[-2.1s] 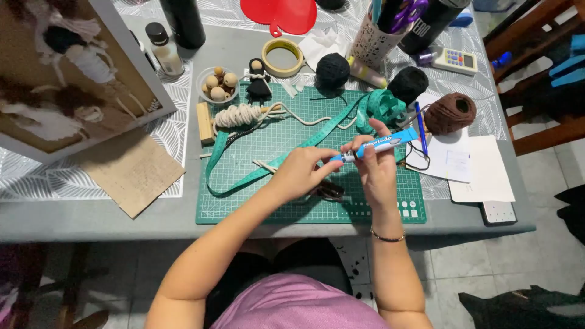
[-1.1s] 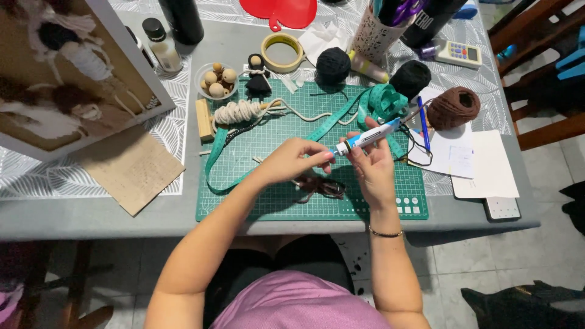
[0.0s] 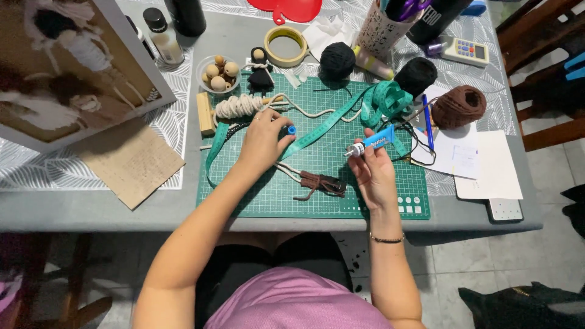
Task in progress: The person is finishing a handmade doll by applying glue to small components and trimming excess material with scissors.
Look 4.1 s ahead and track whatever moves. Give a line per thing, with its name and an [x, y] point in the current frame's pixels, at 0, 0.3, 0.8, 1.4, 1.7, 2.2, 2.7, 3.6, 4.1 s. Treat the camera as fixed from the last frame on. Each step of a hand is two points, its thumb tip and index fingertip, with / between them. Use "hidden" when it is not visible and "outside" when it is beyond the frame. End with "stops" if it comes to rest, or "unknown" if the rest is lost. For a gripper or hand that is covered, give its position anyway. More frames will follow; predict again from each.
blue glue tube: [373, 142] [377, 150] [376, 158] [368, 156] [360, 152] [357, 153] [355, 152] [359, 156] [358, 158]
left hand: [293, 138]/[290, 126] [309, 155]/[311, 145] [320, 180]/[323, 177] [319, 177]/[314, 176] stops
right hand: [369, 149]/[367, 133] [373, 158]/[372, 142] [368, 168]/[369, 150] [358, 162]/[369, 145] [356, 155]/[365, 145] [353, 151]/[364, 143] [357, 148]/[363, 145] [378, 144]/[369, 143] [377, 144]/[369, 145]

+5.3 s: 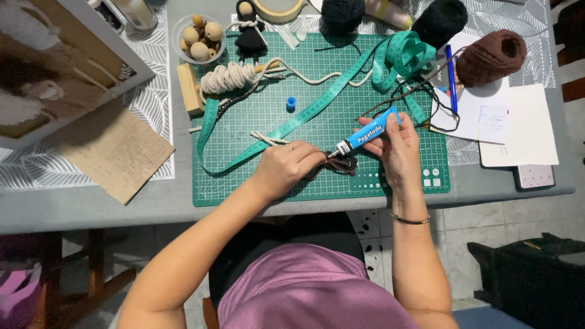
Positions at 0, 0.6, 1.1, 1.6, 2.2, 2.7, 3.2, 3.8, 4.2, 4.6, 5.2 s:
blue glue tube: [369, 133] [370, 132] [371, 132] [370, 131] [371, 132] [352, 134] [345, 121] [343, 125] [342, 128] stops
left hand: [322, 157]/[319, 158] [320, 157]/[319, 158] [322, 157]/[320, 157] [320, 157]/[319, 158] [321, 158]/[319, 158] [367, 150]/[372, 116] [353, 134]/[353, 106] [349, 138]/[348, 110] [351, 140]/[348, 115] stops
right hand: [392, 116]/[383, 119] [393, 116]/[384, 120] [393, 116]/[384, 120] [393, 116]/[385, 121] [394, 116]/[385, 121] [370, 129]/[362, 129] [369, 115]/[370, 110] [371, 108]/[372, 108] [375, 108]/[378, 108] [377, 106]/[378, 107] [388, 109]/[379, 111]

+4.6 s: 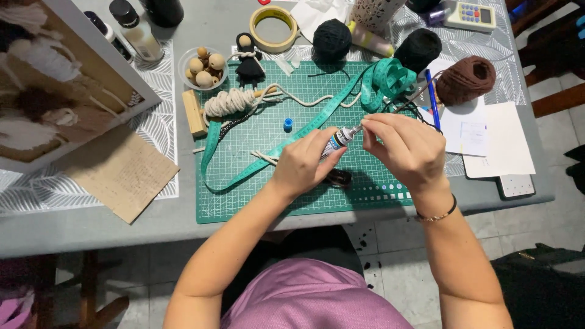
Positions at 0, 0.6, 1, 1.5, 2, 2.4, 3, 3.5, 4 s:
blue glue tube: [335, 142] [335, 144] [332, 141] [331, 142] [326, 140] stops
cream-white notepad: [505, 142] [505, 142] [505, 142] [505, 142] [505, 142] [524, 135] [512, 139] [512, 139] [518, 136]
left hand: [343, 151]/[338, 131] [343, 151]/[337, 133] [334, 149]/[331, 133] [336, 149]/[332, 134] [331, 148]/[324, 136] [333, 145]/[323, 134] [336, 148]/[330, 131] stops
right hand: [364, 120]/[365, 121] [374, 123]/[367, 125] [362, 126]/[361, 125] [360, 123]/[360, 122] [450, 141]/[456, 148] [478, 141]/[483, 147] [460, 137]/[460, 137] [459, 150]/[467, 152] [460, 137]/[468, 142]

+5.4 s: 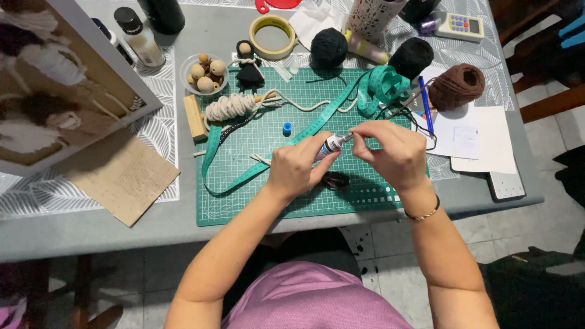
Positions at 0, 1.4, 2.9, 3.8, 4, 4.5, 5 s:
left hand: [338, 154]/[330, 135] [343, 158]/[339, 141] [342, 158]/[339, 140] [345, 158]/[346, 135] [341, 158]/[344, 132] [338, 158]/[342, 135] [338, 157]/[343, 138]
right hand: [355, 130]/[355, 133] [360, 136]/[358, 140] [368, 143]/[366, 139] [361, 147]/[364, 146] [361, 148]/[363, 145] [363, 153]/[359, 149] [362, 155]/[360, 153]

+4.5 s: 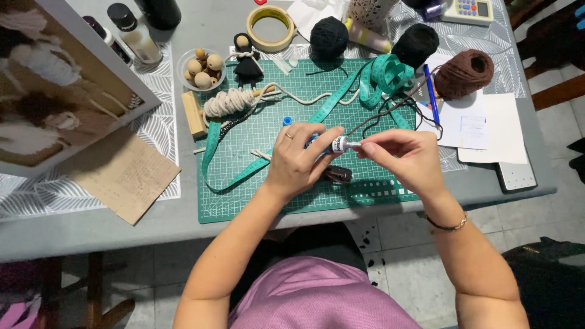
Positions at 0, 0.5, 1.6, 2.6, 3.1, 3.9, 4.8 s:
right hand: [364, 147]/[360, 143] [364, 149]/[361, 147] [366, 140]/[370, 143] [367, 147]/[361, 147] [365, 144]/[363, 144] [373, 133]/[371, 136] [357, 143]/[360, 149]

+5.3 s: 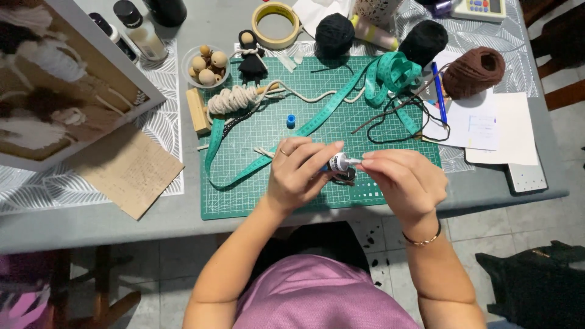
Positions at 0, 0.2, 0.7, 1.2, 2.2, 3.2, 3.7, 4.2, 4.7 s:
blue glue tube: [335, 164] [336, 168] [340, 178] [340, 180] [345, 183] [335, 182] [335, 180] [340, 179] [341, 181]
left hand: [339, 168]/[339, 145] [336, 171]/[339, 150] [343, 181]/[345, 159] [342, 182]/[344, 160] [345, 184]/[352, 163] [344, 192]/[349, 169] [342, 189]/[346, 165] [342, 187]/[342, 162] [341, 188]/[340, 165]
right hand: [363, 156]/[363, 162] [364, 160]/[363, 166] [366, 174]/[373, 174] [369, 173]/[369, 178] [378, 182]/[379, 183] [384, 179]/[384, 178] [370, 177]/[366, 180] [375, 165]/[372, 171] [370, 169]/[368, 168]

